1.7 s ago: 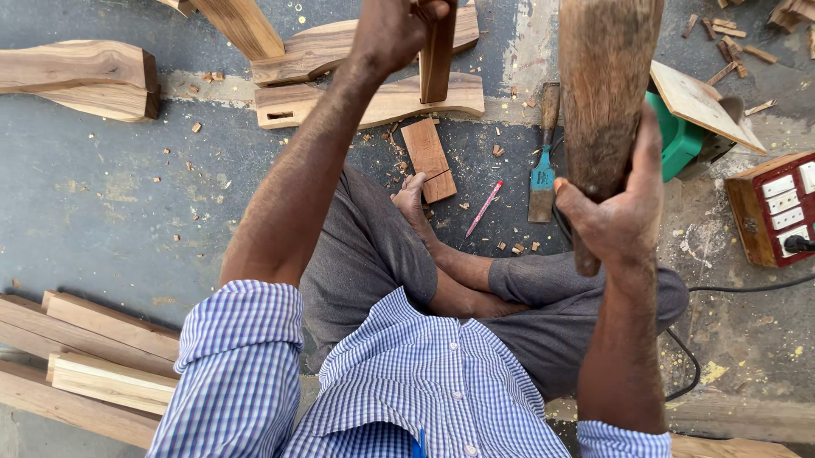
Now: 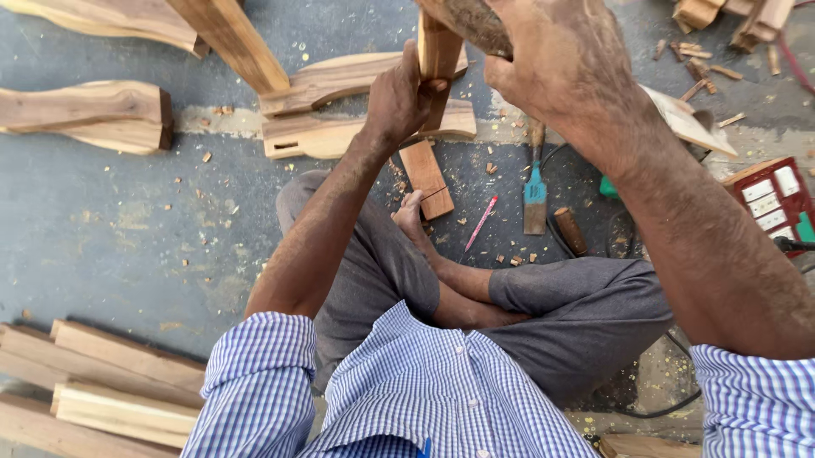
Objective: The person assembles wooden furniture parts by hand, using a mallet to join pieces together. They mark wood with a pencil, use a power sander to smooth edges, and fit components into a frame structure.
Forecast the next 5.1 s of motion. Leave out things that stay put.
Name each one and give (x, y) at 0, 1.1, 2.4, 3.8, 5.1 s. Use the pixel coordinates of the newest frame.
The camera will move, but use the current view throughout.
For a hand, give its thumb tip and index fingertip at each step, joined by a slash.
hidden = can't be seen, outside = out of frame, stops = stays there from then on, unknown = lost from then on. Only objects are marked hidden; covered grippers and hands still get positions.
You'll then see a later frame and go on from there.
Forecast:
wooden mallet: (474, 25) (472, 244) (472, 244) (530, 127) (466, 230)
straight wooden rail with tenons: (437, 57) outside outside (464, 55) (452, 2)
curved wooden leg with mortises: (359, 131) (429, 61) (411, 89) (386, 121) (386, 121)
left hand: (450, 76)/(417, 36) outside outside (483, 78)/(458, 51) (441, 33)/outside
right hand: (487, 54)/outside (487, 147)/(511, 105) (479, 63)/(468, 60) (498, 171)/(537, 121) outside

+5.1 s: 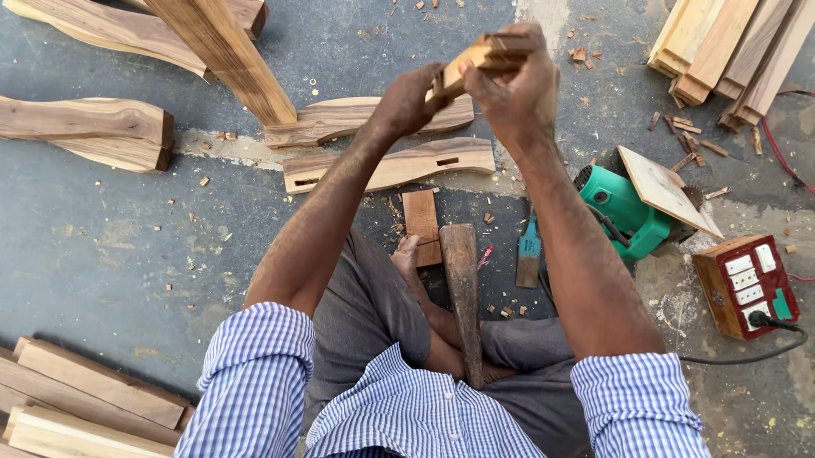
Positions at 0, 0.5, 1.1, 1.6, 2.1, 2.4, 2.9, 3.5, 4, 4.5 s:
wooden mallet: (463, 295) (463, 295) (463, 295) (463, 295) (463, 295) (463, 295) (470, 280) (527, 67) (437, 289) (437, 283)
straight wooden rail with tenons: (466, 71) (443, 63) (436, 35) (451, 43) (448, 45) (445, 39) (449, 40) (447, 43) (421, 81) (398, 115)
left hand: (451, 94)/(453, 59) (441, 85)/(436, 67) (459, 30)/outside (462, 52)/(461, 23) (459, 45)/(457, 19) (461, 34)/(455, 13) (470, 27)/(452, 11) (469, 26)/(453, 13) unknown
right hand: (469, 65)/(498, 41) (437, 58)/(457, 29) (421, 1)/outside (438, 31)/(466, 0) (437, 23)/outside (432, 19)/outside (458, 280)/(507, 238) (505, 34)/outside (409, 315)/(441, 289) (408, 304)/(445, 279)

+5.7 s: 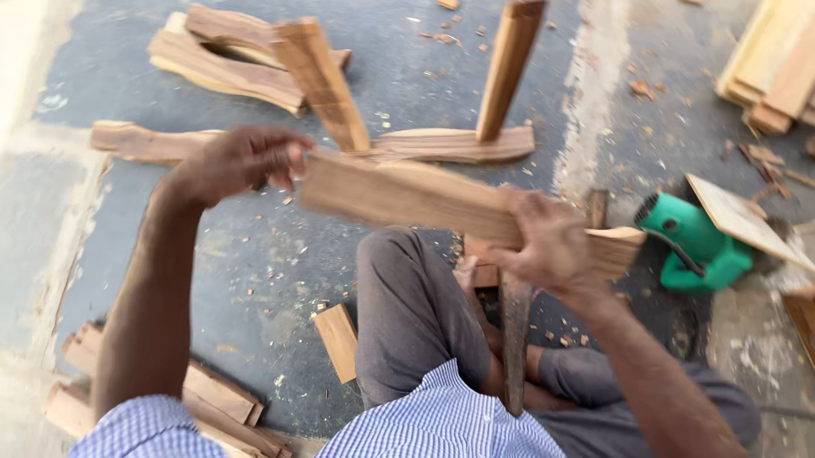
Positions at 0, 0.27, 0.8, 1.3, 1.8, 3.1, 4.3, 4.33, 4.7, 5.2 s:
curved wooden leg with mortises: (458, 206) (482, 11) outside outside outside outside outside outside outside (455, 8)
left hand: (301, 150)/(314, 147) (211, 1)/outside (192, 20)/outside (206, 21)/outside outside outside (320, 35)/(312, 21) (322, 35)/(313, 17) outside (367, 66)/outside
right hand: (485, 252)/(505, 184) (515, 93)/outside (464, 11)/outside (440, 16)/outside (465, 30)/outside (511, 33)/outside (513, 20)/outside (516, 23)/outside (506, 42)/outside (501, 60)/(582, 25)

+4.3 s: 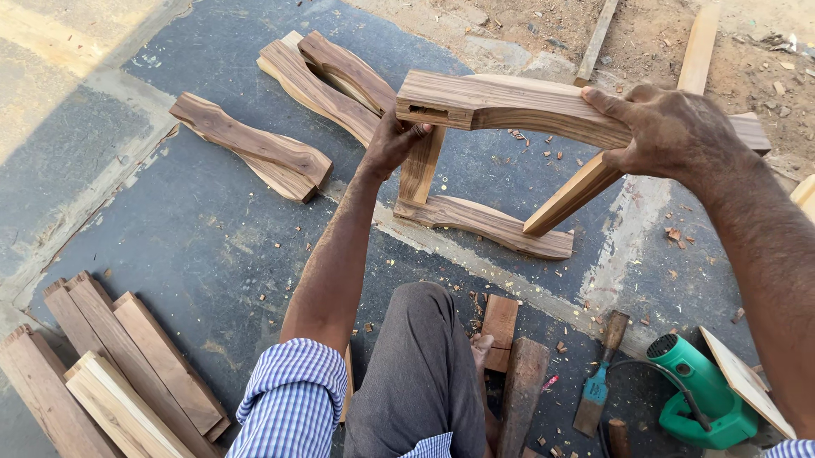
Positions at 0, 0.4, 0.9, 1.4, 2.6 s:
straight wooden rail with tenons: (577, 190) (577, 190) (577, 190) (572, 209) (570, 209)
curved wooden leg with mortises: (573, 112) (546, 117) (551, 127) (550, 132) (550, 142)
left hand: (441, 117)/(431, 98) (426, 80)/(413, 21) (463, 151)/(480, 81) (464, 156)/(481, 83) (482, 156)/(481, 97)
right hand: (602, 163)/(589, 99) (586, 174)/(573, 109) (578, 186)/(653, 183) (580, 166)/(598, 166) (596, 79)/(593, 105)

